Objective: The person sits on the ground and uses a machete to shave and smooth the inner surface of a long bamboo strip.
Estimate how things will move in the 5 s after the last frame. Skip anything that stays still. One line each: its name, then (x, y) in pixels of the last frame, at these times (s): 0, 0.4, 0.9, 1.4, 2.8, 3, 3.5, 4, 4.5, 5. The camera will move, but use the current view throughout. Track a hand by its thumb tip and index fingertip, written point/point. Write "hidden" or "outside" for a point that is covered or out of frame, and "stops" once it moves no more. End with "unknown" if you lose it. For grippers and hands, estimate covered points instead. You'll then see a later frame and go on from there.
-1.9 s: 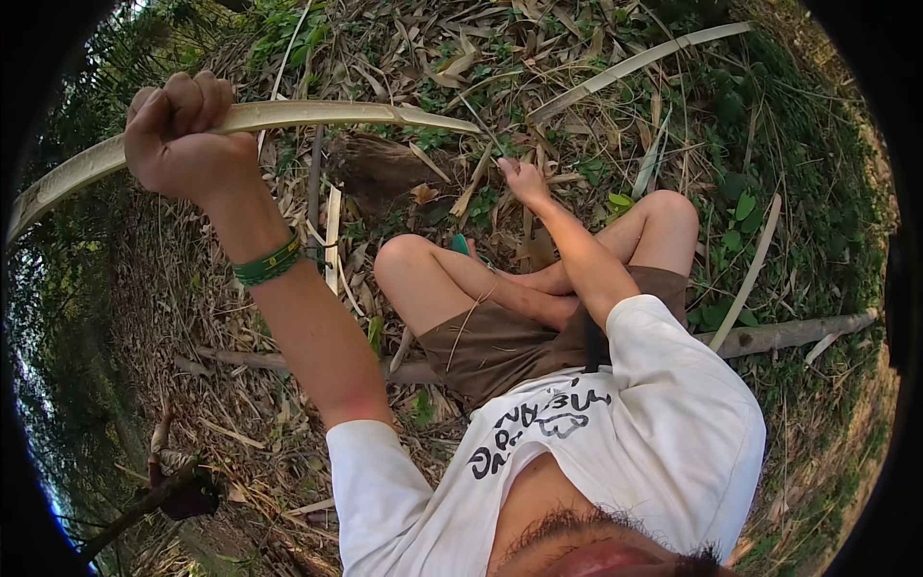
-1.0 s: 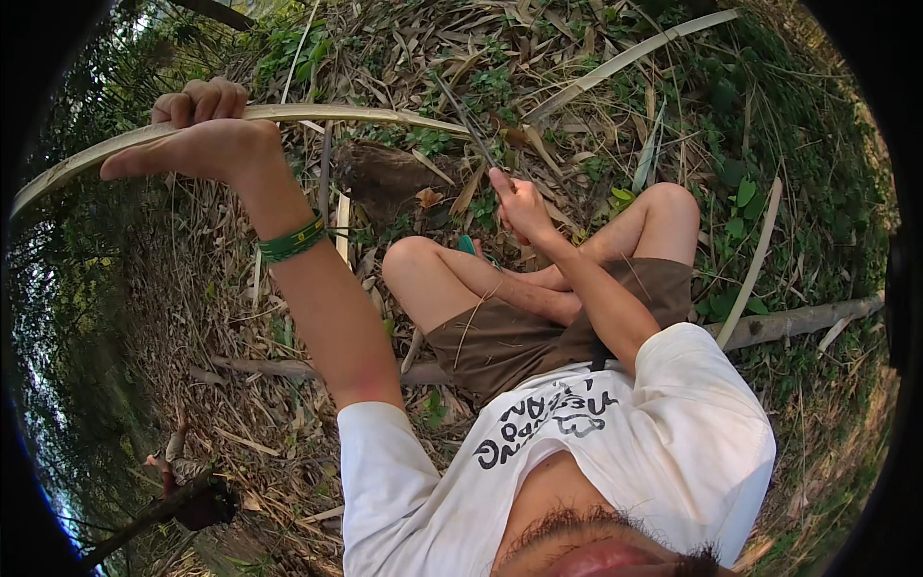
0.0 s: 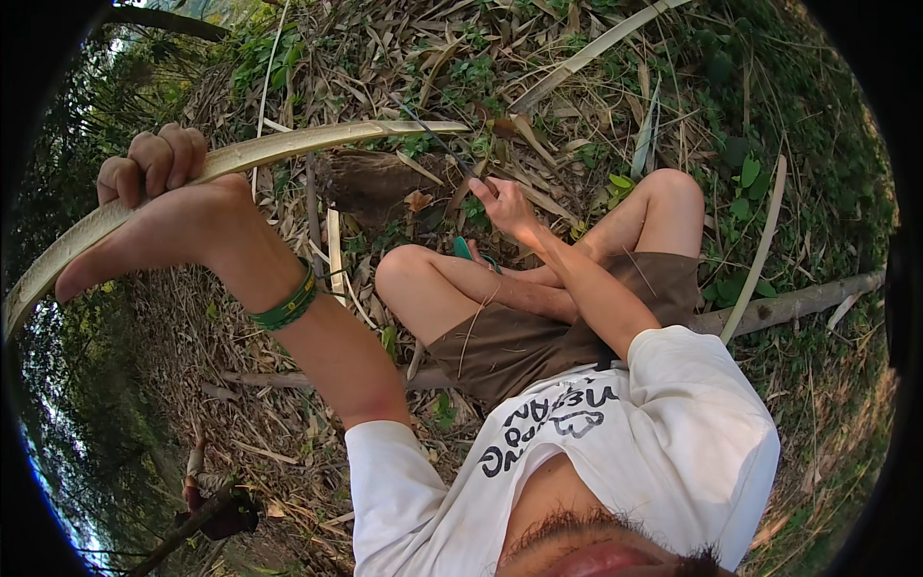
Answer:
long bamboo strip: (245, 153) (219, 146) (210, 80) (255, 185) (247, 187) (244, 147) (213, 125) (227, 153) (221, 135) (202, 160)
machete: (447, 149) (471, 133) (390, 109) (335, 160) (463, 140) (499, 136) (503, 136) (460, 142) (505, 141) (494, 138)
left hand: (80, 315)/(142, 195) (66, 274)/(131, 188) unknown
right hand: (479, 174)/(493, 203) (487, 165)/(497, 193) (420, 162)/(431, 197) (411, 215)/(443, 236) (490, 163)/(506, 190) (501, 158)/(512, 186) (514, 169)/(521, 204) (482, 175)/(494, 201) (511, 169)/(520, 200) (509, 163)/(517, 192)

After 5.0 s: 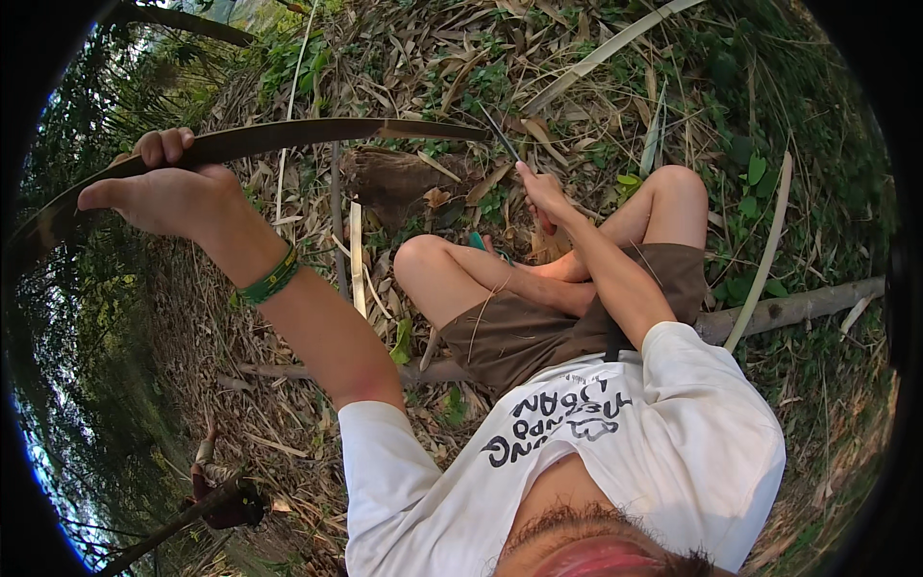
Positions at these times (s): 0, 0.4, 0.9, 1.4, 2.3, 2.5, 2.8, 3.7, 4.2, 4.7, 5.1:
long bamboo strip: (242, 141) (221, 137) (239, 138) (288, 175) (279, 202) (255, 182) (278, 214) (302, 206) (277, 174) (229, 157) (341, 5)
machete: (505, 141) (494, 146) (390, 112) (344, 146) (441, 145) (458, 138) (453, 151) (501, 154) (488, 161) (480, 127) outside
left hand: (84, 229)/(129, 164) (100, 209)/(131, 143) (117, 194)/(149, 158) (205, 245)/(252, 190) (194, 288)/(236, 221) (176, 253)/(237, 167) (76, 399)/(98, 294) (67, 375)/(112, 307) (62, 297)/(111, 216) (77, 265)/(120, 177) unknown
right hand: (519, 165)/(528, 193) (515, 180)/(523, 212) (438, 178)/(460, 216) (424, 210)/(451, 235) (465, 181)/(482, 210) (483, 169)/(495, 201) (488, 199)/(506, 233) (522, 182)/(535, 212) (511, 192)/(525, 223) (483, 181)/(508, 197) (426, 88)/(441, 75)

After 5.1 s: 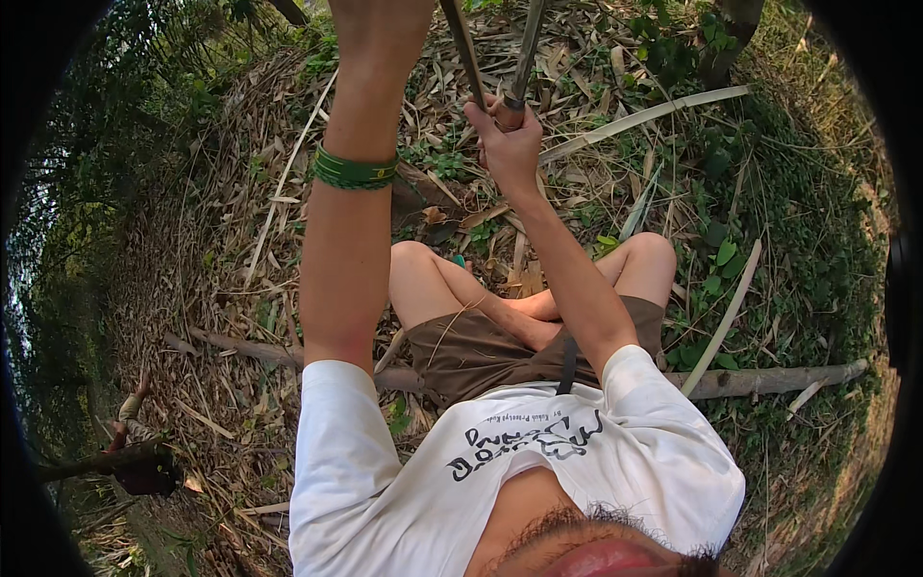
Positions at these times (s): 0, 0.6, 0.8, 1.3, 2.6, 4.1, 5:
long bamboo strip: (456, 22) (588, 40) (510, 68) (358, 150) (301, 109) (401, 265) (400, 241)
machete: (528, 50) (676, 46) (628, 46) (506, 127) (494, 168) (434, 214) (434, 219)
right hand: (471, 109)/(484, 104) (643, 31)/(631, 29) (601, 53)/(584, 52) (505, 140)/(494, 162) (502, 231)/(505, 244) (472, 254)/(489, 268) (481, 251)/(505, 264)

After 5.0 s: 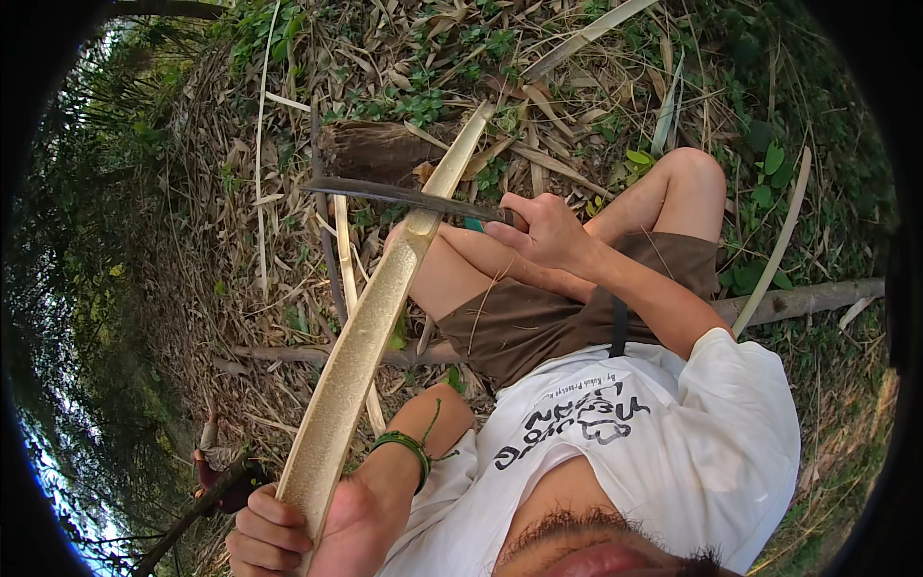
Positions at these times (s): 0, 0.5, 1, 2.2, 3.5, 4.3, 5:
long bamboo strip: (378, 310) (342, 315) (240, 295) (429, 381) (410, 350) (376, 339) (274, 333)
machete: (421, 201) (488, 127) (521, 125) (402, 281) (431, 230) (453, 156) (470, 124)
left hand: outside/(288, 572) outside/(250, 555) (153, 511)/(134, 437) outside outside outside/(298, 556) outside/(186, 484)
right hand: (490, 226)/(524, 228) (506, 152)/(527, 168) (535, 148)/(548, 176) (506, 345)/(529, 322) (503, 274)/(523, 269) (497, 190)/(519, 199) (504, 149)/(524, 171)

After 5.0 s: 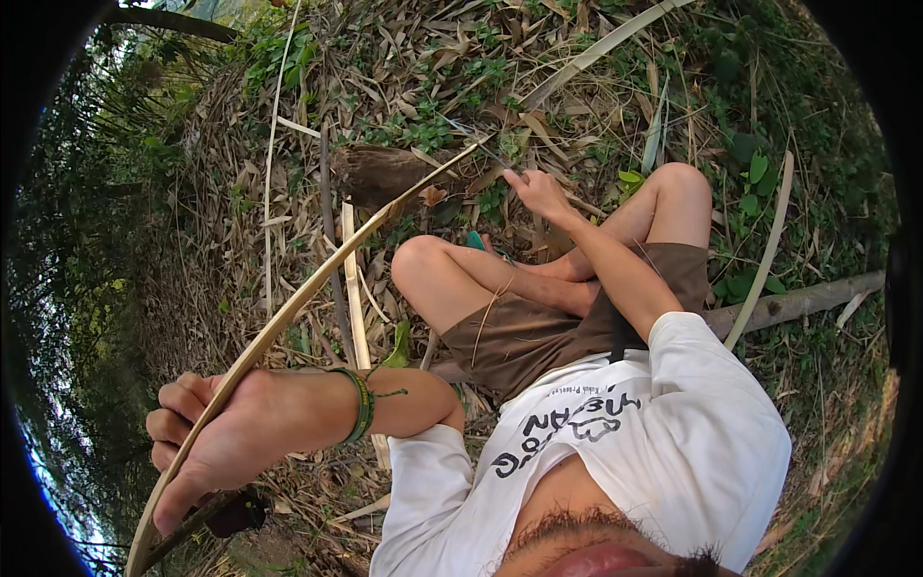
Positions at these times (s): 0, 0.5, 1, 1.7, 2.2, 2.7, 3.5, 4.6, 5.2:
long bamboo strip: (296, 303) (272, 267) (201, 257) (87, 212) hidden hidden (253, 306) (371, 332) (377, 324)
machete: (479, 146) (498, 140) (523, 135) (440, 56) outside (617, 8) (546, 70) (463, 203) (433, 251)
left hand: (171, 546)/(182, 448) (117, 490)/(128, 400) (86, 401)/(105, 326) unknown
right hand: (510, 170)/(528, 191) (518, 163)/(538, 187) (534, 154)/(549, 180) (461, 142)/(478, 139) outside unknown

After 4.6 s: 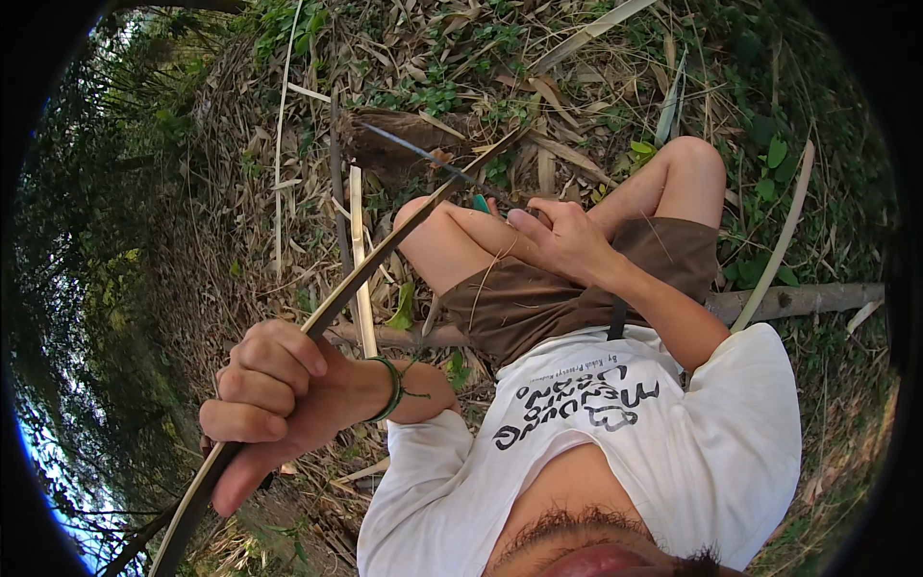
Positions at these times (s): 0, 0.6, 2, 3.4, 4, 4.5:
long bamboo strip: (343, 293) (353, 287) (310, 238) (319, 255) (328, 271) (325, 265)
machete: (454, 170) (422, 218) (521, 142) (424, 191) (476, 166) (464, 170)
left hand: (236, 518)/(278, 428) (239, 514)/(282, 434) (156, 438)/(201, 356) (192, 472)/(208, 371) (215, 482)/(228, 388) (208, 473)/(220, 380)
right hand: (511, 223)/(538, 233) (499, 257)/(537, 258) (542, 176)/(564, 202) (499, 221)/(522, 231) (519, 208)/(543, 222) (523, 197)/(546, 213)

